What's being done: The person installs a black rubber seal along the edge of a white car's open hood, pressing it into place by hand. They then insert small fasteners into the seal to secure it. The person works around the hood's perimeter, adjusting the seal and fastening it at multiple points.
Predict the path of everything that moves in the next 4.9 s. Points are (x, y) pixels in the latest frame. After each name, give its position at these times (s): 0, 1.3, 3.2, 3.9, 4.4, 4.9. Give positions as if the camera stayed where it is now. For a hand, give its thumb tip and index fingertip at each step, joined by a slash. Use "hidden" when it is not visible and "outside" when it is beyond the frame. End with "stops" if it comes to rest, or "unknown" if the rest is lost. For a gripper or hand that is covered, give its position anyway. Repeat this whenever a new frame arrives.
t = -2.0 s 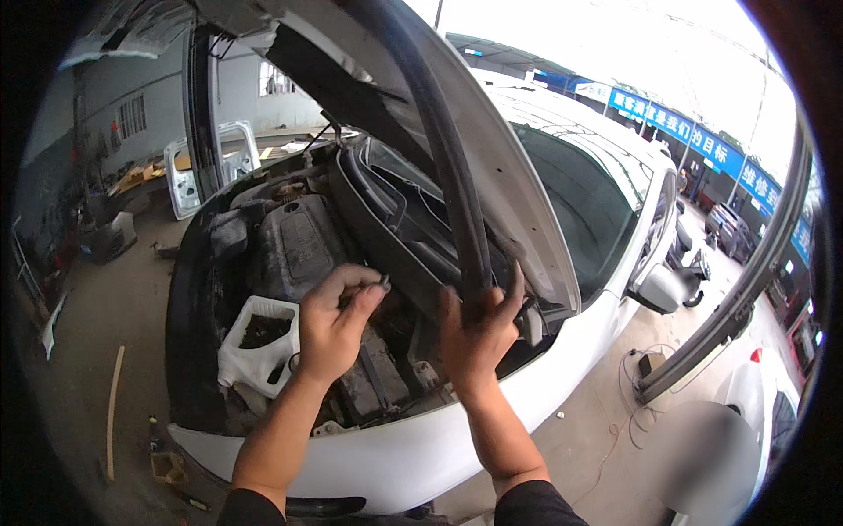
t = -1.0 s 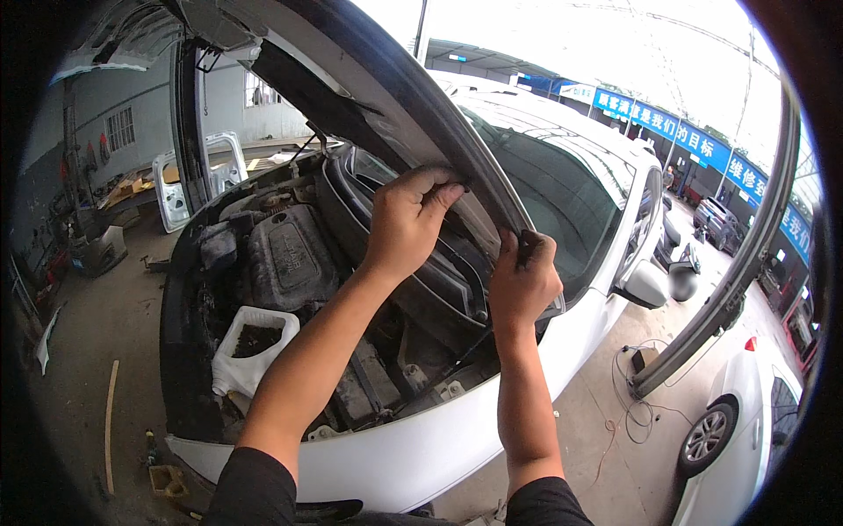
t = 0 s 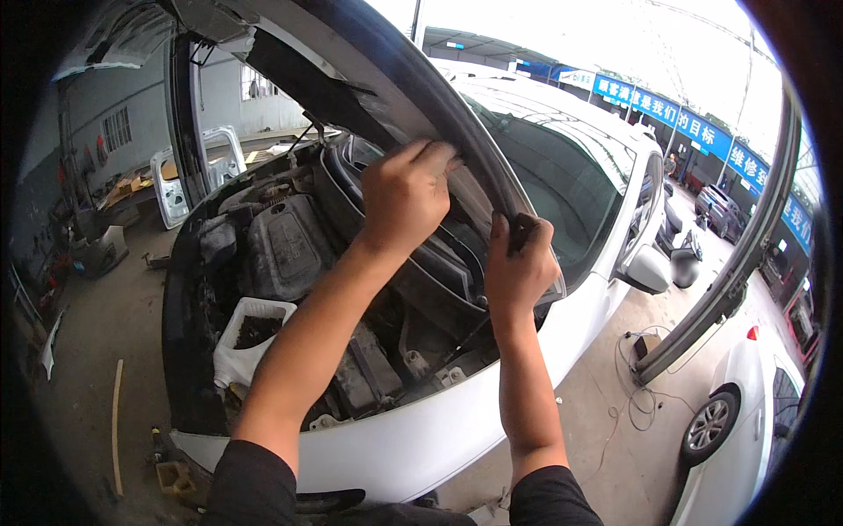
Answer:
black rubber seal strip: (435, 95) (444, 103) (379, 103) (380, 94) (408, 98) (413, 93)
white car hood: (349, 68) (373, 76) (367, 66) (369, 65) (348, 77) (342, 80)
small black push clip: (460, 159) hidden hidden hidden (428, 196) (434, 198)
left hand: (450, 159)/(448, 154) (456, 149)/(445, 146) (431, 167)/(434, 177) (432, 160)/(424, 161) (405, 192)/(416, 184) (417, 211)/(428, 185)
right hand: (500, 216)/(523, 222) (486, 250)/(504, 261) (486, 250)/(492, 235) (459, 234)/(467, 216) (450, 196)/(454, 186) (437, 228)/(434, 216)

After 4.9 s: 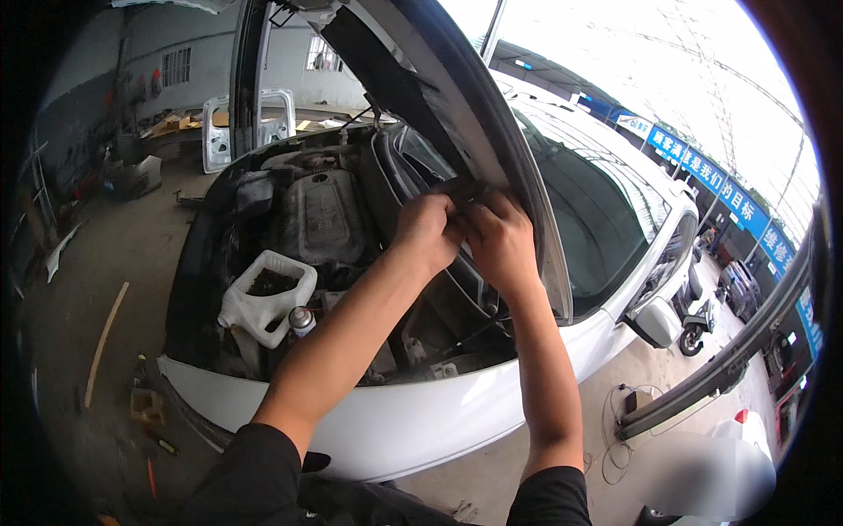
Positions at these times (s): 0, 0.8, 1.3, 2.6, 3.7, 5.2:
black rubber seal strip: (474, 99) (471, 92) (472, 88) (490, 87) (503, 66) (529, 94)
white car hood: (415, 72) (419, 61) (419, 61) (419, 61) (364, 42) (376, 65)
small black push clip: (472, 196) (481, 201) (492, 174) hidden hidden hidden
left hand: (454, 204)/(469, 183) (476, 203)/(481, 191) (488, 173)/(490, 167) (499, 162)/(489, 160) (428, 108)/(441, 85) (369, 13)/outside
right hand: (469, 222)/(468, 211) (487, 210)/(494, 199) (496, 200)/(501, 189) (511, 182)/(511, 181) (518, 173)/(506, 180) (523, 177)/(518, 193)

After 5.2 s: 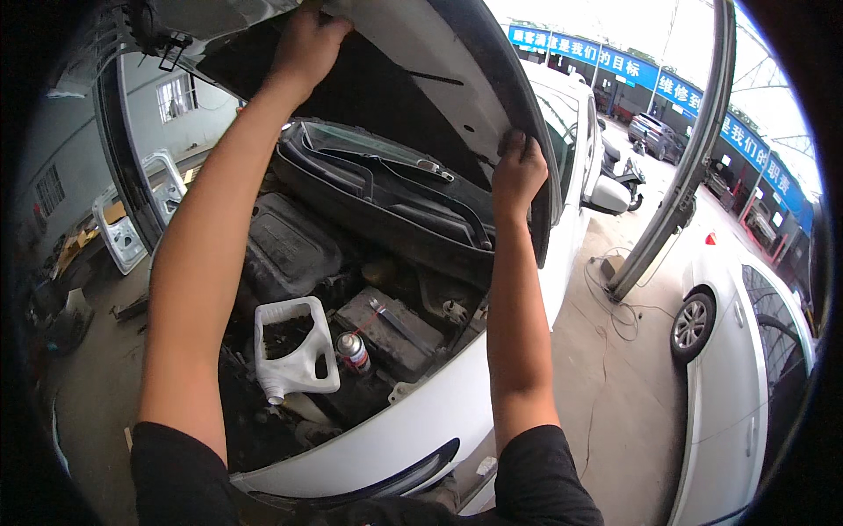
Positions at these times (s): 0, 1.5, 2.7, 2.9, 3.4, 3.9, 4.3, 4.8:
black rubber seal strip: (501, 63) (516, 87) (512, 83) (512, 79) (519, 79) (529, 86) (534, 107) (523, 106)
white car hood: (375, 66) (389, 84) (384, 81) (383, 78) (385, 83) (388, 107) (392, 120) (413, 111)
left hand: (350, 12)/outside (344, 15)/outside (342, 20)/(341, 6) (352, 10)/(346, 11) (360, 2)/(361, 9) (364, 2)/(367, 4) (355, 4)/(354, 5) (327, 2)/(322, 12)
right hand: (519, 132)/(513, 145) (518, 126)/(516, 138) (494, 146)/(510, 152) (500, 145)/(514, 146) (493, 137)/(512, 139) (489, 127)/(507, 128) (485, 133)/(502, 130) (516, 135)/(512, 148)

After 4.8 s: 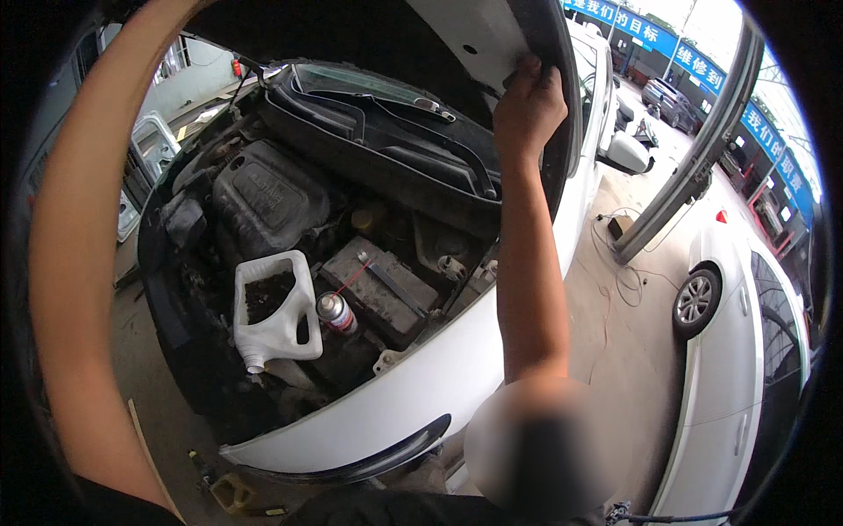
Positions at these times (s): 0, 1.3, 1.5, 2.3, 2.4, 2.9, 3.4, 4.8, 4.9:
black rubber seal strip: (540, 26) (555, 29) (551, 30) (539, 13) (536, 19) (538, 12) (514, 89) stops
white car hood: (395, 29) (387, 25) (385, 27) (375, 24) (372, 27) (376, 18) (386, 30) stops
left hand: outside outside outside outside outside outside (283, 208)/(306, 223) (264, 287)/(264, 284) (268, 284)/(268, 280)
right hand: (530, 60)/(524, 77) (529, 53)/(510, 63) (532, 52)/(512, 63) (539, 55)/(521, 68) (538, 52)/(521, 64) (526, 53)/(513, 76) (408, 250)/(412, 243) (466, 350)/(465, 348) (462, 351)/(460, 351)

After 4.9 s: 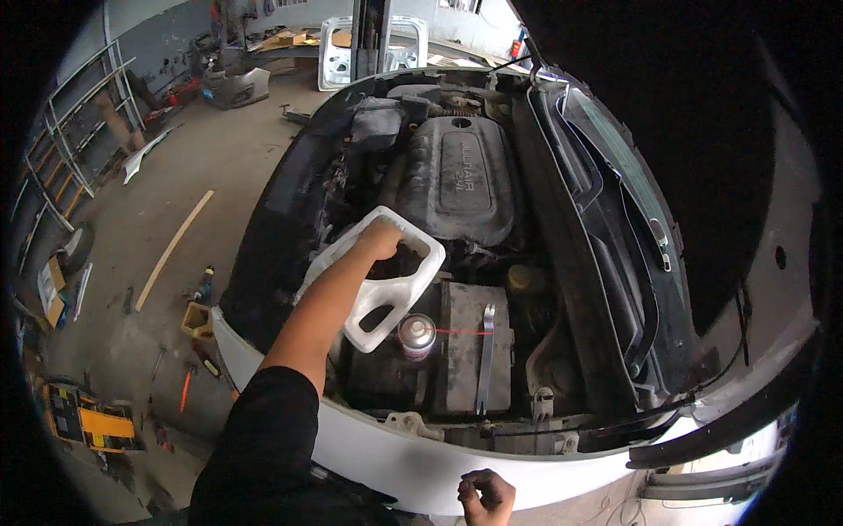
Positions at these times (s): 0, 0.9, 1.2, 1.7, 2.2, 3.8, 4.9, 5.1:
small black push clip: hidden (397, 219) (383, 266) (403, 468) outside outside outside outside
handful of black fasteners: (468, 484) (438, 459) (432, 461) hidden hidden hidden outside (581, 520)
left hand: (391, 244)/(394, 241) (394, 220)/(399, 218) (370, 260)/(380, 258) (394, 463)/(398, 457) outside outside outside outside/(583, 515)
right hand: (467, 481)/(466, 479) (435, 465)/(436, 462) (426, 468)/(427, 464) (404, 481)/(414, 480) outside outside outside (583, 521)/(591, 522)

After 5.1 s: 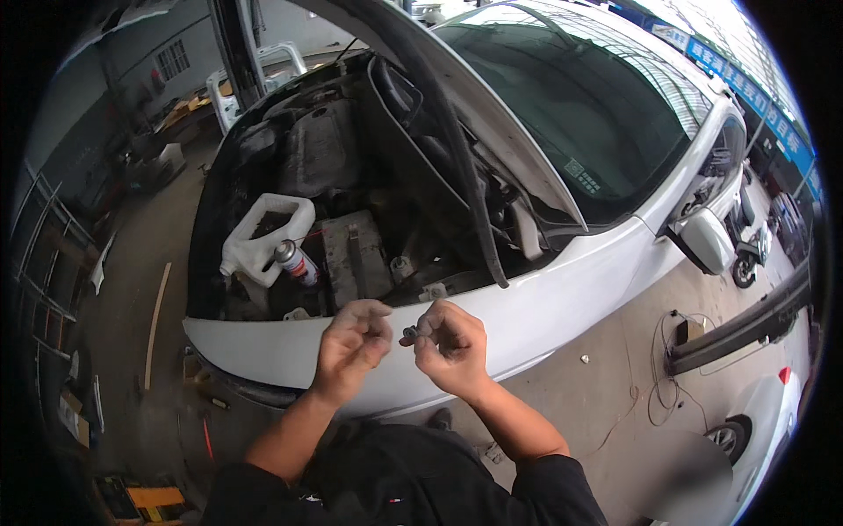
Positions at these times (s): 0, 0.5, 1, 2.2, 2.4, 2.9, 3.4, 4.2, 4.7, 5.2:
black rubber seal strip: (428, 79) (428, 79) (494, 110) (496, 82) (525, 50) (510, 11) outside (473, 55) (381, 56) (394, 78)
white car hood: (441, 66) (441, 66) (441, 66) (441, 66) (441, 66) (441, 66) (441, 66) (399, 58) (403, 11) (442, 22)
small black push clip: (387, 357) (373, 347) (452, 267) (512, 165) (509, 154) (528, 161) (524, 153) (510, 157) hidden hidden
handful of black fasteners: (410, 335) (395, 330) (493, 303) (534, 241) hidden hidden hidden hidden hidden hidden
left hand: (385, 343)/(384, 316) (369, 352)/(365, 346) (441, 268)/(450, 257) (515, 173)/(511, 165) (512, 162)/(508, 152) (531, 164)/(525, 156) (526, 161)/(524, 155) (504, 158)/(507, 152) (475, 171)/(477, 159) (476, 156)/(473, 162)
right hand: (420, 340)/(425, 338) (398, 332)/(405, 328) (497, 274)/(499, 272) (549, 201)/(538, 204) (558, 200)/(548, 205) (555, 212)/(545, 214) (552, 201)/(543, 200) (548, 226)/(566, 201) (517, 226)/(524, 210) (515, 220)/(525, 203)

